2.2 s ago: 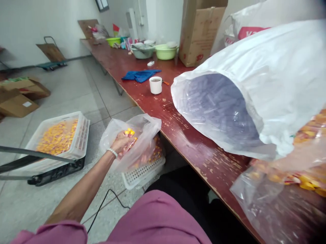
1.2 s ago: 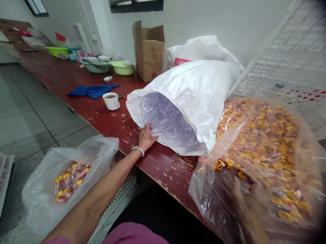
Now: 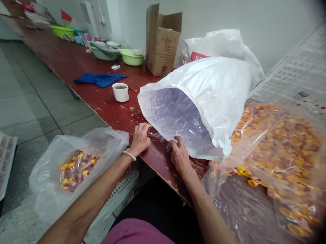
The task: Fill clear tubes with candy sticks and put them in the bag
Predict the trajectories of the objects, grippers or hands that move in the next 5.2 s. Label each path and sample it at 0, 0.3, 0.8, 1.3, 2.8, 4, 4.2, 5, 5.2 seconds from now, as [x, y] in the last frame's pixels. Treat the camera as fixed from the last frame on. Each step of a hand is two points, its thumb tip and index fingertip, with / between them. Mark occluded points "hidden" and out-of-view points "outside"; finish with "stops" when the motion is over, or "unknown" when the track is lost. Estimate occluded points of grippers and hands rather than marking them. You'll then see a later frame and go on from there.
bunch of clear tubes: hidden hidden [147, 143] [161, 165] [145, 152] [142, 148] [142, 148] [174, 167] [180, 173]
candy stick with yellow cap: hidden hidden hidden hidden hidden hidden hidden [239, 173] [232, 170]
left hand: [146, 138]/[153, 128] [152, 137]/[158, 133] [151, 147]/[150, 144] [166, 174]/[162, 170] [155, 157]/[156, 147] [151, 155]/[151, 142] [153, 155]/[151, 141] [184, 179]/[180, 163] [191, 188]/[187, 169]
right hand: [175, 148]/[168, 142] [178, 151]/[173, 145] [184, 153]/[186, 148] [167, 168]/[170, 158] [152, 159]/[155, 153] [169, 144]/[166, 141] [165, 146]/[165, 143] [243, 175]/[239, 170] [232, 173]/[234, 170]

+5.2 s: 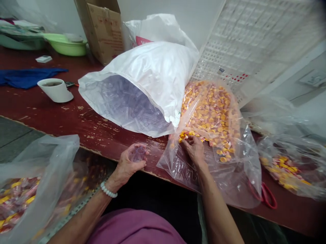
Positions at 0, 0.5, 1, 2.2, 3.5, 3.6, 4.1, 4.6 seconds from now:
bunch of clear tubes: [138, 153] [146, 159] [147, 163] [152, 163] [158, 171] [158, 171] [166, 182] [155, 170]
candy stick with yellow cap: [184, 138] [185, 146] [156, 159] hidden hidden hidden hidden hidden
left hand: [148, 162]/[144, 148] [152, 168]/[151, 155] [151, 172]/[153, 159] [156, 175]/[159, 162] [156, 184]/[162, 168] [156, 185]/[162, 171] [160, 192]/[167, 182] [152, 190]/[161, 174]
right hand: [184, 139]/[187, 137] [185, 145]/[184, 143] [176, 161]/[166, 148] [167, 165]/[158, 154] [170, 153]/[172, 149] [165, 159]/[164, 156] [171, 146]/[170, 139] [195, 142]/[194, 140]

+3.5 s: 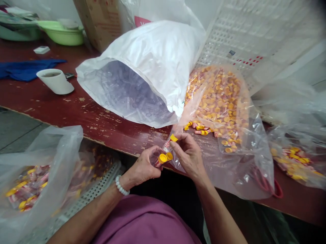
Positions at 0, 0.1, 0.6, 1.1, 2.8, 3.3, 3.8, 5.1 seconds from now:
bunch of clear tubes: [161, 160] [161, 160] [169, 171] [158, 159] [152, 163] [36, 155] [57, 178] hidden
left hand: [160, 172]/[165, 157] [159, 173]/[165, 160] [163, 180]/[170, 170] [155, 178]/[164, 163] [155, 178]/[159, 167] [71, 165]/[64, 160] [71, 195]/[73, 177] [62, 127]/[63, 118]
right hand: [173, 142]/[175, 138] [168, 148]/[167, 145] [174, 135]/[173, 128] [199, 132]/[198, 131] [149, 176]/[156, 149] unknown

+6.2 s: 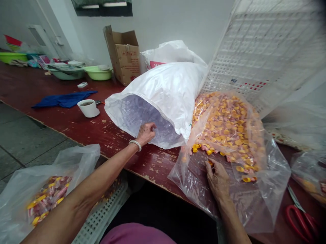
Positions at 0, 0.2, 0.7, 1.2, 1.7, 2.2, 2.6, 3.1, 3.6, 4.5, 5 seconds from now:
bunch of clear tubes: hidden hidden hidden [152, 135] [150, 136] [135, 127] [134, 125] [135, 126] [108, 136] [72, 178] [85, 182]
clear plastic tube: hidden hidden hidden [134, 157] [140, 157] [147, 157] [151, 157] stops
clear plastic tube: hidden hidden hidden hidden [112, 146] hidden hidden hidden hidden [100, 153] [101, 164]
candy stick with yellow cap: [211, 163] [211, 163] [210, 163] [209, 164] [177, 163] [146, 163] [116, 192] hidden hidden hidden [116, 162]
left hand: [152, 132]/[157, 129] [152, 133]/[161, 133] [153, 129]/[159, 133] [149, 138]/[158, 138] [151, 139]/[151, 135] [143, 129]/[140, 128] [142, 127]/[139, 127] [141, 127]/[138, 126] [117, 137]/[115, 132] [90, 174]/[84, 168] [96, 180]/[97, 173]
right hand: [207, 162]/[208, 158] [207, 162]/[208, 158] [207, 162]/[207, 158] [207, 162]/[207, 159] [139, 178]/[137, 168] [139, 163]/[144, 154] [109, 187]/[109, 186] [111, 174]/[110, 175] [105, 157]/[97, 165] [101, 160]/[101, 151] [106, 161]/[108, 159]

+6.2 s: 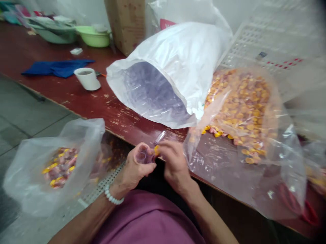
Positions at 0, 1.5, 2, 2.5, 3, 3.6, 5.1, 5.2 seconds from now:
bunch of clear tubes: [145, 156] [167, 157] [166, 154] [171, 157] [170, 159] [173, 165] [180, 168] [183, 177]
candy stick with yellow cap: hidden hidden hidden [189, 146] [175, 158] hidden hidden hidden
left hand: [157, 165]/[148, 156] [171, 166]/[172, 159] [171, 165]/[168, 155] [174, 167]/[173, 157] [176, 167]/[175, 159] [177, 177]/[176, 165] [176, 177]/[181, 170] [178, 184]/[184, 180]
right hand: [168, 154]/[159, 149] [188, 168]/[177, 159] [199, 131]/[199, 128] [193, 147]/[194, 143] [182, 160]/[180, 157] [212, 130]/[211, 121] [213, 145]/[210, 132] [192, 140]/[197, 126]

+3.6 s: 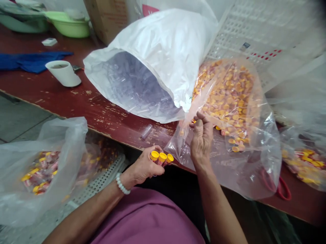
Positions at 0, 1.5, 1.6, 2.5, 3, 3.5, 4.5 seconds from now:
bunch of clear tubes: [160, 159] [167, 161] [170, 170] [150, 163] [41, 151] [45, 163] hidden
clear plastic tube: [146, 131] [146, 131] [146, 131] [146, 131] [146, 131] [146, 131] [130, 127]
left hand: [164, 171]/[164, 159] [164, 170]/[168, 164] [166, 177]/[171, 173] [157, 170]/[161, 160] [65, 151]/[59, 150] [46, 146]/[29, 142] [126, 131]/[126, 122]
right hand: [197, 122]/[196, 113] [196, 137]/[193, 124] [176, 133]/[181, 119] [152, 177]/[153, 149] unknown

